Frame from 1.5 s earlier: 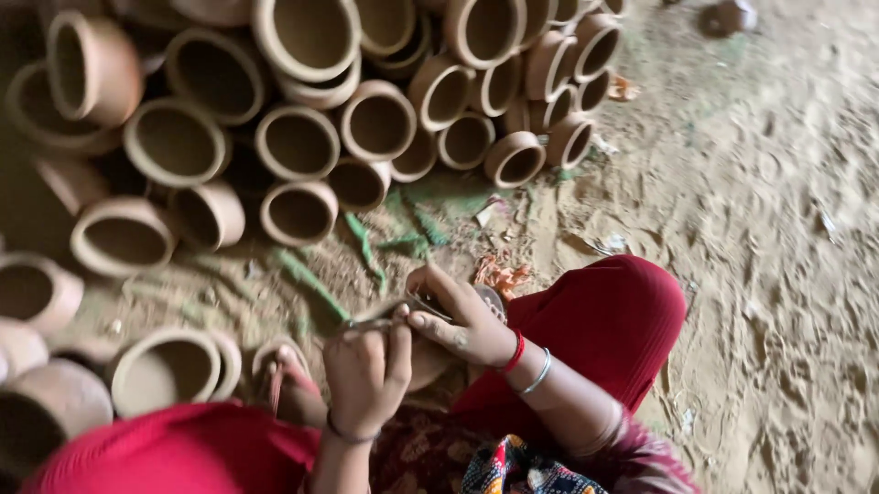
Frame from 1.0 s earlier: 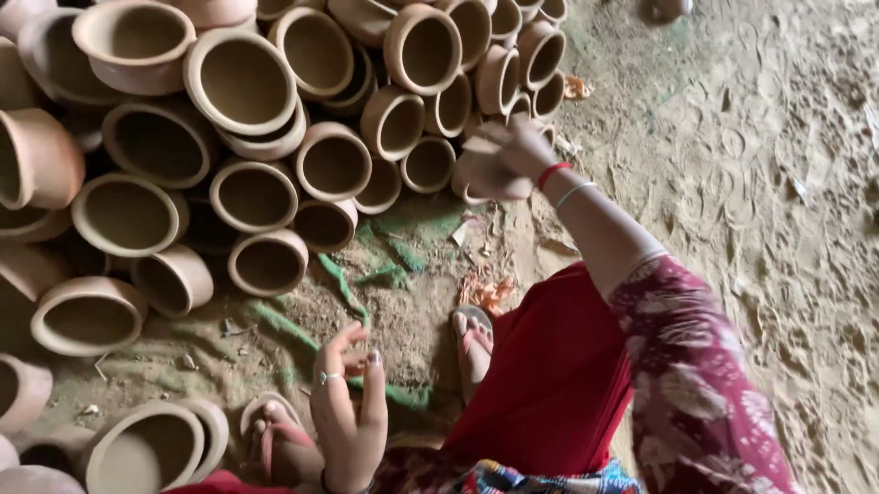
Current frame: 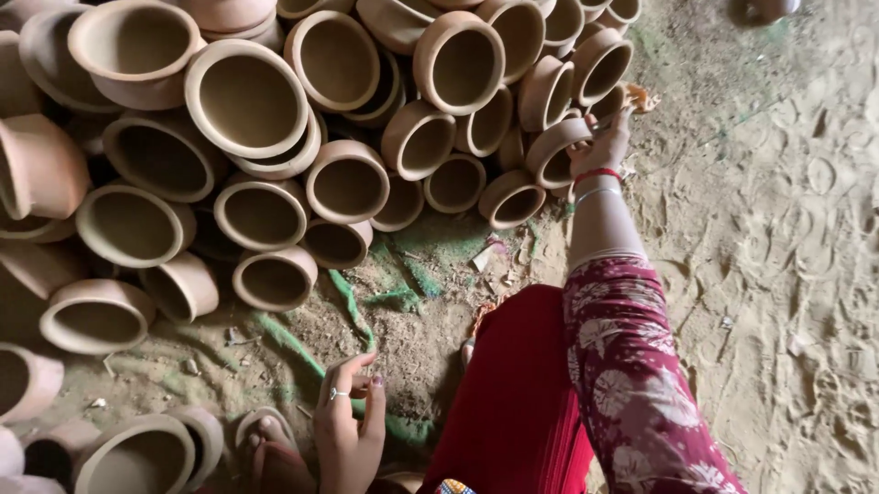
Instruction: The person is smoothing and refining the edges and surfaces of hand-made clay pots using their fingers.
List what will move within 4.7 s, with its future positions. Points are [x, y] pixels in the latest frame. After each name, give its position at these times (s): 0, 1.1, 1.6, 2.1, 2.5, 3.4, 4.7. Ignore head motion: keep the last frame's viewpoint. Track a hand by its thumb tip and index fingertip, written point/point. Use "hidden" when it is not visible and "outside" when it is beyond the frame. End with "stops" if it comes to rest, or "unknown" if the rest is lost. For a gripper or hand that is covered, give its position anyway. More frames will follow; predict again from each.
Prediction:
small clay pot: [559, 151] [429, 301] stops
small clay pot: hidden outside outside outside [122, 428] [338, 439] [347, 428]
metal scraping ring: hidden hidden [504, 158] [472, 229] [361, 332] [392, 376] [367, 378]
left hand: [374, 381]/[368, 355] [186, 364]/[127, 396] outside [20, 412]/[32, 420] [88, 369]/[110, 354] [311, 401]/[314, 370] [324, 408]/[328, 347]

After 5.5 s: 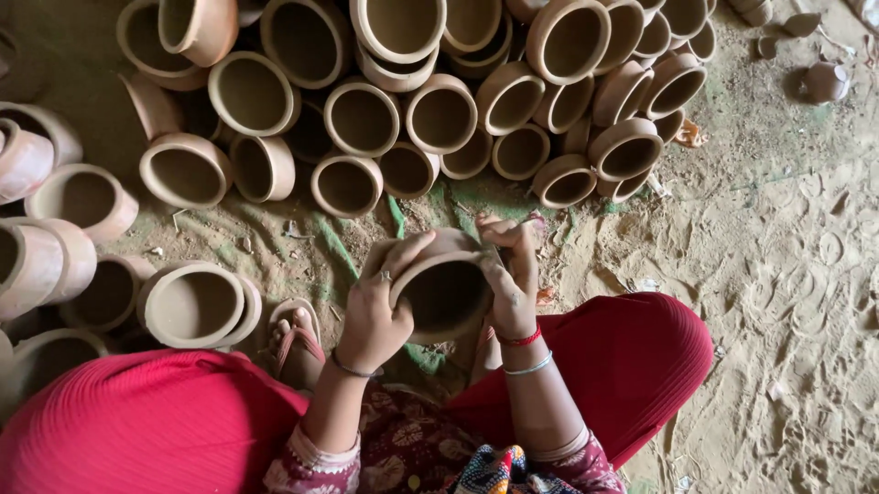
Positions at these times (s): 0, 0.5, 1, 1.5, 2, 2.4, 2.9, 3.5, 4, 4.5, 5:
small clay pot: [439, 288] [417, 254] [440, 278] [420, 326] [450, 259] [442, 274] [442, 315] [421, 270] [388, 258] [421, 274] [415, 266]
metal scraping ring: [481, 252] [501, 239] [504, 264] hidden hidden hidden hidden [451, 280] [435, 299] [447, 306] [475, 260]
left hand: [398, 288]/[419, 242] [375, 278]/[366, 210] [393, 275]/[399, 218] [400, 293]/[387, 200] [406, 273]/[417, 272] [378, 261]/[405, 283] [425, 270]/[418, 312] [408, 260]/[408, 275] [366, 245]/[375, 276] [367, 247]/[382, 291] [347, 243]/[368, 290]
right hand: [490, 264]/[491, 239] [525, 229]/[505, 209] [497, 257]/[499, 234] [440, 276]/[434, 263] [489, 234]/[459, 211] [474, 262]/[435, 248] [456, 283]/[431, 253] [427, 288]/[452, 242] [417, 308]/[434, 255] [422, 302]/[453, 264] [465, 269]/[475, 236]

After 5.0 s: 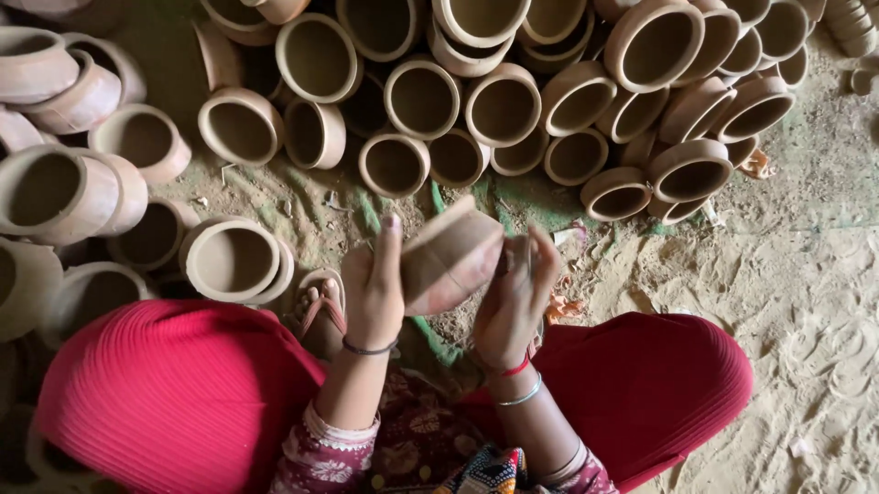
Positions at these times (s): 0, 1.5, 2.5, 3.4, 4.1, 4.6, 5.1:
small clay pot: [449, 258] [412, 249] [435, 267] [458, 274] [436, 269] [480, 272] [453, 293]
metal scraping ring: [514, 261] [467, 301] [460, 297] [530, 259] [490, 257] [508, 268] [528, 279]
left hand: [385, 226]/[398, 276] [373, 230]/[386, 274] [381, 231]/[396, 279] [404, 295]/[459, 248] [484, 317]/[492, 298] [488, 341]/[494, 317] [413, 332]/[449, 258]
right hand: [502, 269]/[516, 236] [446, 307]/[461, 261] [437, 301]/[462, 258] [563, 278]/[541, 222] [499, 276]/[474, 232] [522, 234]/[490, 205] [529, 292]/[510, 242]

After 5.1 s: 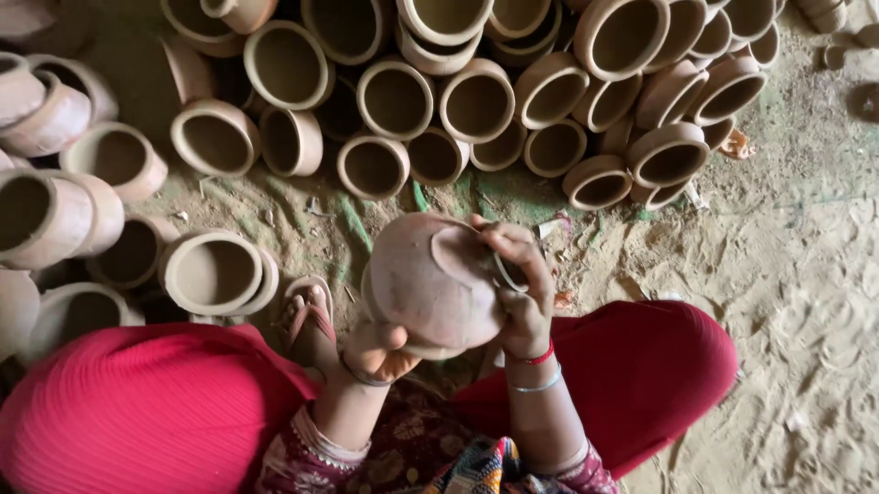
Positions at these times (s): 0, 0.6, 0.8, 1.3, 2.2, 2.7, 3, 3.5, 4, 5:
small clay pot: [434, 284] [427, 271] [418, 261] [446, 282] [420, 244] [441, 265] [419, 250] [423, 243] [426, 251] [419, 251]
metal scraping ring: [508, 266] [490, 250] [478, 248] [465, 268] [440, 308] [471, 271] [488, 250] [445, 277] [463, 252] [430, 276]
left hand: [395, 325]/[430, 249] [483, 331]/[470, 259] [475, 315]/[476, 279] [455, 339]/[465, 325] [354, 243]/[384, 223] [405, 264]/[422, 285] [357, 240]/[388, 253] [366, 244]/[395, 241] [387, 251]/[414, 269] [388, 243]/[413, 231]
right hand: [510, 278]/[489, 230] [493, 265]/[476, 216] [483, 265]/[469, 213] [480, 241]/[457, 208] [424, 299]/[450, 271] [491, 238]/[485, 217] [479, 249]/[478, 230] [419, 277]/[454, 241] [441, 265]/[466, 232] [405, 287]/[436, 242]

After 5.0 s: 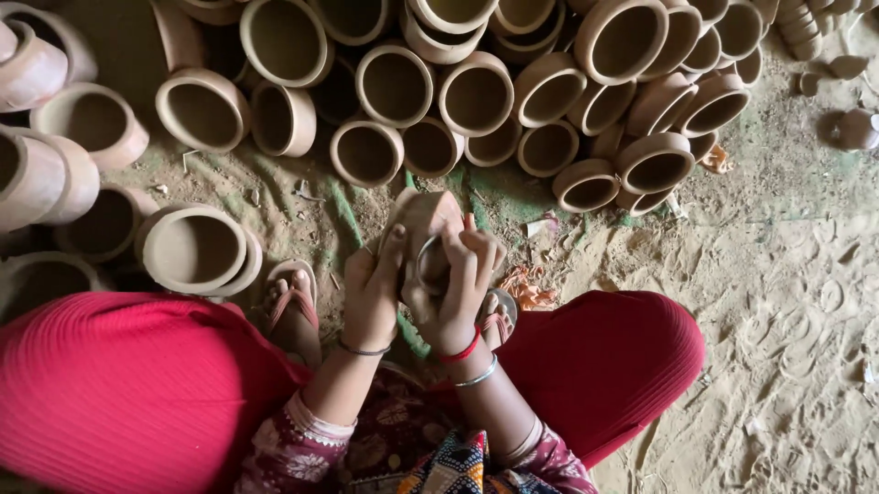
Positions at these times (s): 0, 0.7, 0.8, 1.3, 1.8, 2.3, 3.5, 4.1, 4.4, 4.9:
small clay pot: [424, 240] [446, 255] [433, 240] [413, 230] [462, 259] [422, 230] [422, 247] [432, 250] [435, 264] [437, 268]
metal scraping ring: [434, 265] [502, 217] [491, 225] [452, 234] [431, 263] [409, 295] [442, 291] [496, 243] [481, 272] [494, 281]
left hand: [394, 229]/[419, 220] [423, 242]/[430, 272] [400, 221]/[420, 241] [365, 230]/[393, 256] [446, 275]/[437, 293] [357, 218]/[385, 221] [365, 224]/[388, 229] [416, 241]/[422, 247] [433, 259]/[426, 270] [433, 268]/[424, 282]
right hand: [408, 275]/[443, 231] [520, 208]/[498, 181] [512, 221]/[507, 184] [438, 246]/[468, 211] [510, 217]/[477, 209] [409, 295]/[441, 265] [421, 292]/[462, 259] [496, 263]/[487, 215] [467, 291]/[465, 234] [481, 301]/[473, 253]

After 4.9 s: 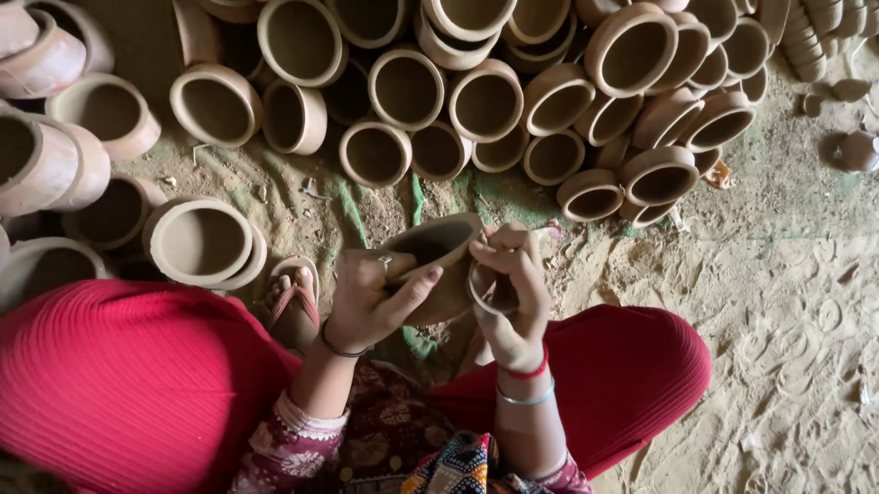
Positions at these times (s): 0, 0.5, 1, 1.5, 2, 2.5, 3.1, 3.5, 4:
small clay pot: [435, 269] [436, 261] [444, 265] [466, 268] [430, 255] [462, 263] [428, 247] [424, 262] [432, 267]
metal scraping ring: [493, 284] [504, 231] [510, 222] [514, 215] [534, 227] [507, 207] [443, 296] [486, 269] [468, 263]
left hand: [432, 269]/[422, 283] [416, 261]/[427, 266] [409, 249]/[414, 264] [449, 280]/[446, 284] [465, 281]/[448, 269] [472, 288]/[460, 290] [424, 252]/[419, 288] [410, 257]/[409, 290] [419, 260]/[403, 307]
right hand: [480, 304]/[473, 255] [511, 246]/[515, 191] [486, 237]/[448, 213] [531, 221]/[510, 185] [554, 236]/[532, 197] [520, 214]/[495, 190] [426, 317]/[423, 261] [477, 297]/[471, 246] [460, 286]/[463, 236]

